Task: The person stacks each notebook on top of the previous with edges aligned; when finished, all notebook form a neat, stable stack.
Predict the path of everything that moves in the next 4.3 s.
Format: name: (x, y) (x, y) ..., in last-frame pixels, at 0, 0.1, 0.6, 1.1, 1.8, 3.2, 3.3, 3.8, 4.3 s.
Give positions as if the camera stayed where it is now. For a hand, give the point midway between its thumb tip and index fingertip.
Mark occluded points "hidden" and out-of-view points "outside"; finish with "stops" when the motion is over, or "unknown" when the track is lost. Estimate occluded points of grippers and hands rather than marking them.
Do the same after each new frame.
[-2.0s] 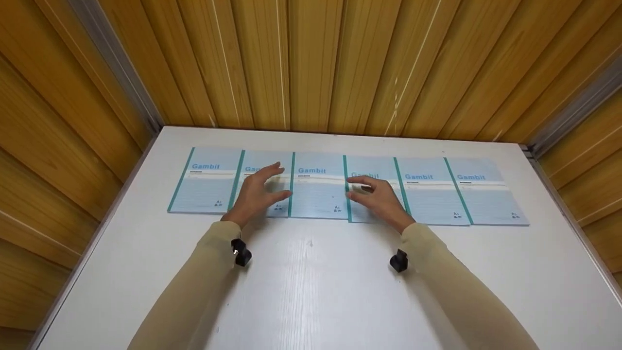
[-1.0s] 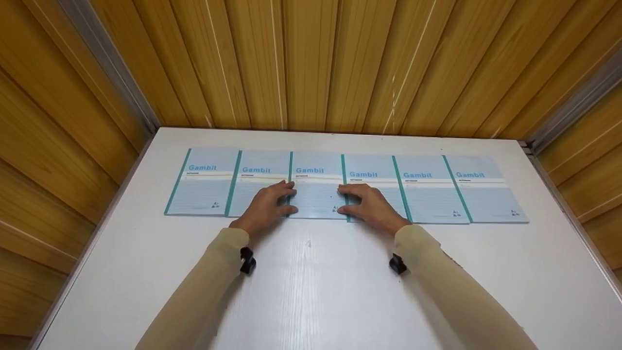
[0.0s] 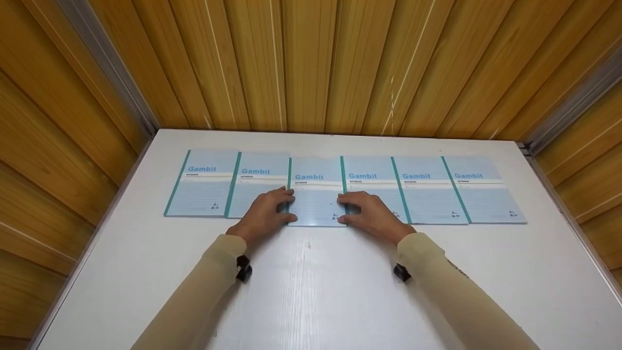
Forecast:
light blue Gambit notebook: (317, 192) (317, 193) (317, 198) stops
left hand: (302, 211) (302, 213) (302, 219) (302, 225) (288, 230) (292, 234) (292, 232) (295, 228) (295, 224)
right hand: (342, 214) (342, 215) (343, 221) (343, 227) (355, 230) (354, 239) (354, 239) (355, 236) (356, 227)

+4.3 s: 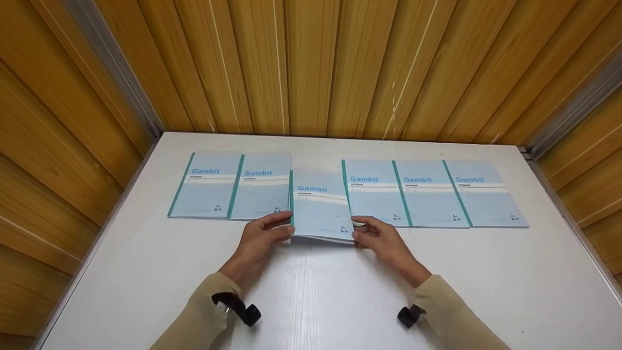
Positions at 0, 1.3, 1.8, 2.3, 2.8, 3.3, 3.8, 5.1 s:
light blue Gambit notebook: (321, 203) (334, 193) (349, 191) (359, 191) (366, 192) (370, 192) stops
left hand: (297, 226) (313, 221) (329, 218) (340, 216) (349, 217) (354, 218) stops
right hand: (357, 230) (371, 218) (387, 217) (396, 216) (403, 216) (408, 217) stops

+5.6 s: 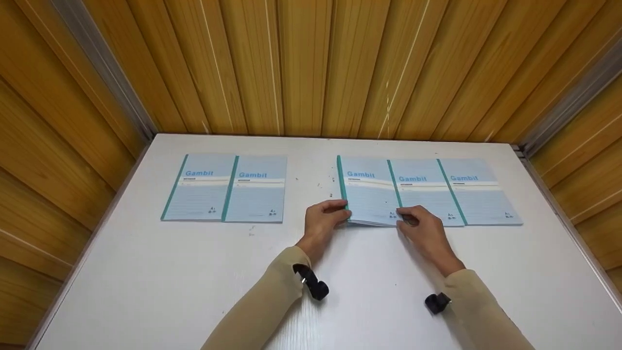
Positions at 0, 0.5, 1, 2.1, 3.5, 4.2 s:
light blue Gambit notebook: (369, 191) (366, 191) (353, 195) (351, 195) (335, 191) (336, 192)
left hand: (355, 212) (350, 213) (337, 222) (333, 223) (318, 219) (296, 210)
right hand: (403, 221) (400, 222) (387, 226) (384, 226) (368, 221) (355, 210)

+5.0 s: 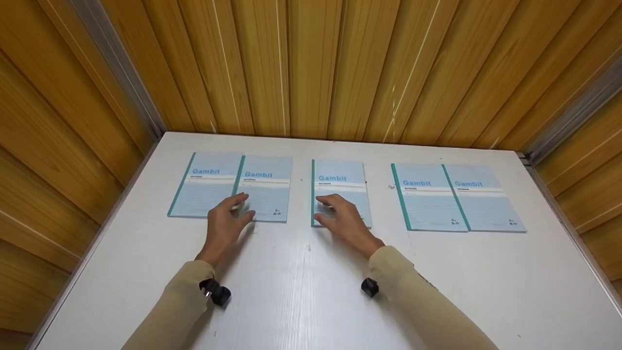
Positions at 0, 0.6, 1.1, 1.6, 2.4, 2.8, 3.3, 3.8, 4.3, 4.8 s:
light blue Gambit notebook: (262, 188) (262, 188) (263, 188) (264, 189) (264, 195) (265, 195) (266, 194) (265, 192) (269, 191) (285, 187)
left hand: (256, 208) (246, 208) (247, 214) (249, 216) (247, 224) (242, 218) (243, 213) (240, 212) (246, 215) (263, 213)
right hand: (320, 211) (299, 209) (287, 218) (291, 222) (292, 227) (294, 228) (296, 222) (299, 212) (302, 210) (319, 206)

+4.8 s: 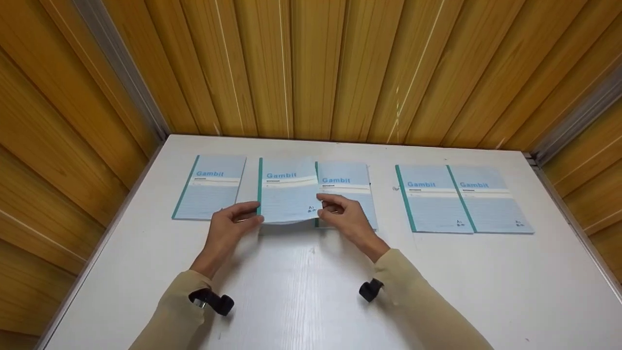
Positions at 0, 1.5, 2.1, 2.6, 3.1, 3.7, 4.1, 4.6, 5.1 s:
light blue Gambit notebook: (289, 190) (335, 189) (343, 192) stops
left hand: (267, 215) (315, 215) (325, 218) (324, 221) stops
right hand: (323, 208) (370, 212) (379, 215) (378, 218) (377, 222) (380, 225) stops

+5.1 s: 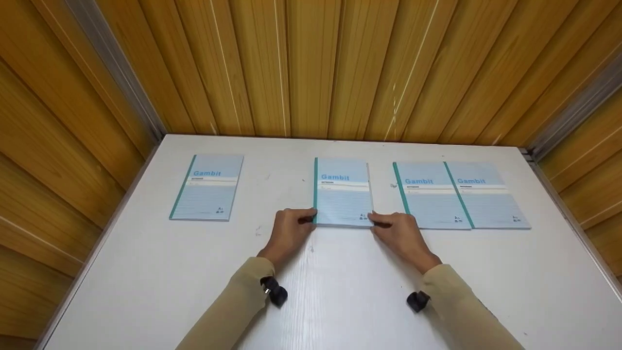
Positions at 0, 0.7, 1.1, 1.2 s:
right hand: (376, 226) (376, 225) (372, 212) (368, 210)

